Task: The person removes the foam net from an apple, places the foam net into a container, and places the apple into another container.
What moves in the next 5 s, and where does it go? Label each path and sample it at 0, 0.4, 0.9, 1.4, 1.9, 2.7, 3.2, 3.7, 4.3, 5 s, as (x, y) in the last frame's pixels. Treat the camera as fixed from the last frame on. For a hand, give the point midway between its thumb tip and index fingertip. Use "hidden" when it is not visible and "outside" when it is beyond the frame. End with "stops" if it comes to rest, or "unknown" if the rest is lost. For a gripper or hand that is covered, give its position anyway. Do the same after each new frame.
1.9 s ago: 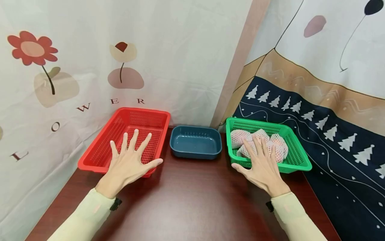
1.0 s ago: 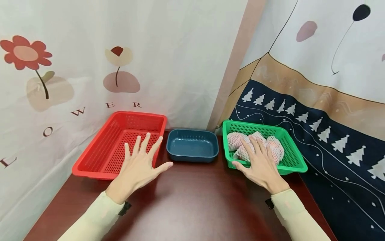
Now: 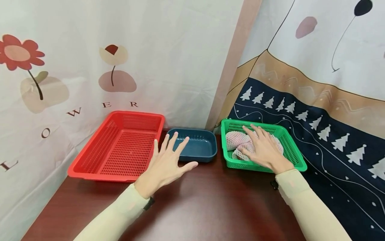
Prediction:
left hand: (187, 151) (192, 151) (198, 151) (208, 153) (216, 153) (225, 149) (226, 148) unknown
right hand: (236, 137) (236, 135) (235, 134) (232, 133) (230, 134) (226, 135) (225, 137) (224, 141) (224, 142) (226, 139)

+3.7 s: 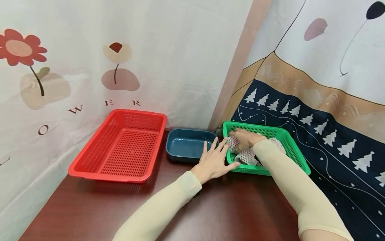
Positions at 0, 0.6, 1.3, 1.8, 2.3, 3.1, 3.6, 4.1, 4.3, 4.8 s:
red apple: (234, 143) (233, 143) (233, 142) (236, 138) (238, 134) (243, 136) (244, 138) (242, 140) (242, 141) (239, 146)
white foam net: (233, 143) (232, 144) (232, 142) (235, 138) (237, 134) (242, 135) (242, 138) (240, 140) (240, 141) (237, 146)
right hand: (227, 143) (227, 144) (229, 141) (230, 137) (233, 134) (237, 135) (238, 138) (236, 139) (236, 140) (232, 144)

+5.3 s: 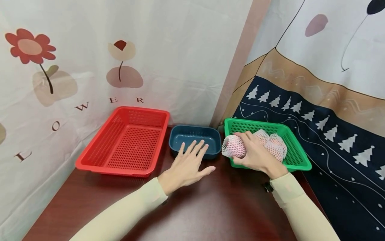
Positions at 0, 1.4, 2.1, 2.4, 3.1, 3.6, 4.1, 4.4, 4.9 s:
red apple: (235, 147) (210, 164) (203, 171) stops
white foam net: (233, 147) (209, 164) (202, 171) stops
left hand: (206, 156) (188, 163) (183, 169) (183, 170) (184, 172) (186, 172) (186, 171) (187, 169) (190, 170)
right hand: (228, 145) (203, 163) (196, 171) (196, 173) (197, 173) (197, 173) (198, 172) (197, 171) (194, 171)

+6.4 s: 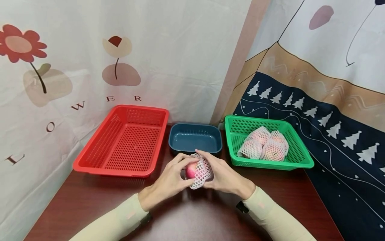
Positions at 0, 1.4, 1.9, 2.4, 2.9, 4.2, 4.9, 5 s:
red apple: (196, 171) (187, 162) (185, 162) (184, 164) (185, 165) (184, 169) stops
white foam net: (202, 171) (202, 164) (208, 165) (210, 157) (206, 142) (192, 130) (190, 137) (190, 137)
left hand: (193, 170) (185, 161) (182, 162) (185, 163) (187, 167) (186, 172) stops
right hand: (192, 168) (206, 167) (209, 160) (210, 153) (206, 137) (191, 129) (189, 141) (189, 143)

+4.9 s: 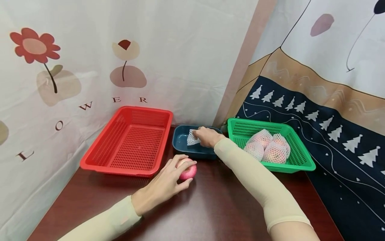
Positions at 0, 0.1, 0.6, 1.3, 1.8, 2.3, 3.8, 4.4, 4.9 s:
red apple: (188, 170) (187, 170) (188, 171) (183, 162) (177, 148) (171, 138) (157, 120) stops
white foam net: (193, 138) (193, 139) (194, 141) (201, 141) stops
left hand: (189, 172) (189, 173) (189, 172) (183, 161) (175, 147) (166, 138) (150, 119) stops
right hand: (192, 142) (192, 144) (193, 144) (194, 140) (198, 140) (202, 140) (223, 140) (228, 141) (231, 141)

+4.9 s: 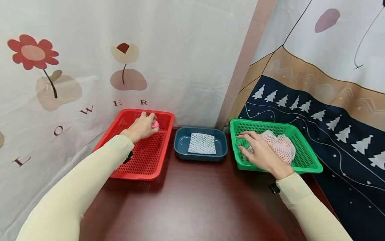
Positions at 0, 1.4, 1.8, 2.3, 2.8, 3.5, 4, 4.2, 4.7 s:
red apple: (155, 125) (164, 131) (160, 133) stops
left hand: (152, 124) (157, 128) (158, 128) (158, 128) (173, 133) (198, 147) (214, 155) (218, 156) (225, 158)
right hand: (233, 143) (242, 142) (244, 142) (246, 140) (250, 138) (252, 138) (252, 144) (252, 146) (251, 153)

